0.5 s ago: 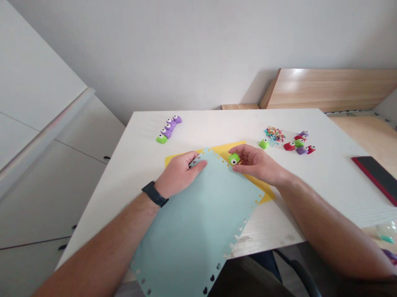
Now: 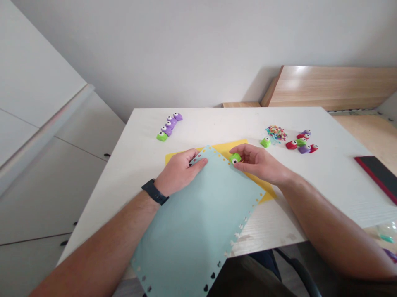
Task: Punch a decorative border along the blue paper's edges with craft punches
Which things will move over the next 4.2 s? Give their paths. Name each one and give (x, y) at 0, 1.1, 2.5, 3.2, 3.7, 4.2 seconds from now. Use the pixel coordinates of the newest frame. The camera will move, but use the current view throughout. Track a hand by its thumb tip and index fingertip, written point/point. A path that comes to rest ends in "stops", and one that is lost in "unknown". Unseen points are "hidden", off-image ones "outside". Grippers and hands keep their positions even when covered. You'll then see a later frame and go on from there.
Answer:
right hand: (233, 166)/(231, 154) (234, 164)/(231, 158) (232, 168)/(230, 162) (232, 172)/(228, 164) (231, 173)/(228, 165) (230, 174)/(229, 167)

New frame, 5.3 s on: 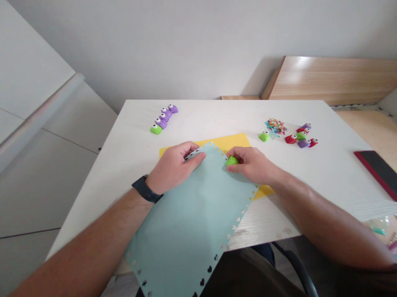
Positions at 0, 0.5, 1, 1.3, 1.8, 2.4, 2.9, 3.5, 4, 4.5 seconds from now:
green craft punch: (232, 162) (234, 161) (237, 161) (237, 161) (237, 162) (236, 162) (236, 162) (239, 161) (240, 161) (242, 160)
right hand: (227, 168)/(226, 164) (230, 169)/(227, 162) (233, 167)/(231, 162) (232, 169)/(230, 163) (232, 170)/(231, 164) (232, 170)/(231, 164) (232, 168)/(231, 163) (235, 168)/(233, 162) (237, 169)/(234, 162) (238, 168)/(235, 162)

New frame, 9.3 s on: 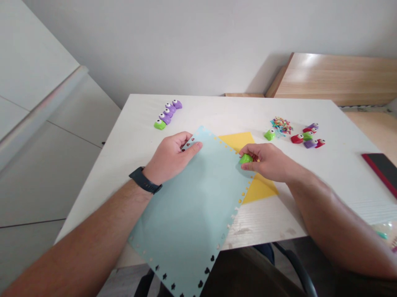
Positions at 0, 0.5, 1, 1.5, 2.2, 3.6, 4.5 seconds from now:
green craft punch: (246, 159) (247, 159) (250, 157) (250, 158) (248, 159) (249, 158) (252, 142)
right hand: (242, 166)/(240, 160) (244, 166)/(240, 159) (247, 164)/(243, 158) (247, 166)/(243, 159) (245, 167)/(242, 160) (245, 165)/(243, 159) (248, 142)/(247, 143)

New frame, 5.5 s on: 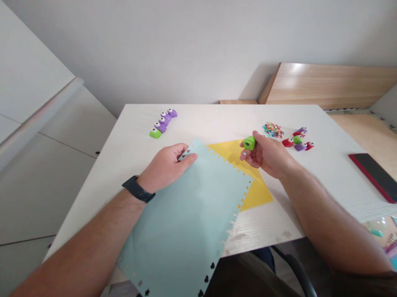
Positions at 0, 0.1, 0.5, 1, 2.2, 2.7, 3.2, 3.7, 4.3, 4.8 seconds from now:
light blue paper sheet: (183, 219) (183, 218) (181, 219) (179, 218) (180, 218) (180, 218) (180, 217) (178, 213) (176, 205) (171, 189)
green craft punch: (249, 143) (249, 143) (256, 138) (280, 127) (265, 133) (258, 140) (256, 142) (244, 147) (245, 147) (247, 142)
left hand: (197, 156)/(190, 162) (197, 156)/(189, 162) (197, 156)/(191, 161) (197, 156)/(191, 161) (197, 156)/(190, 161) (197, 156)/(190, 162) (196, 156)/(189, 162) (194, 152)/(187, 159) (185, 146)/(182, 148) (162, 132)/(159, 133)
right hand: (250, 130)/(245, 147) (250, 130)/(245, 147) (260, 121)/(252, 141) (285, 111)/(274, 132) (269, 116)/(261, 136) (256, 128)/(250, 143) (254, 130)/(249, 144) (244, 144)/(244, 145) (244, 145)/(242, 144) (246, 140)/(245, 139)

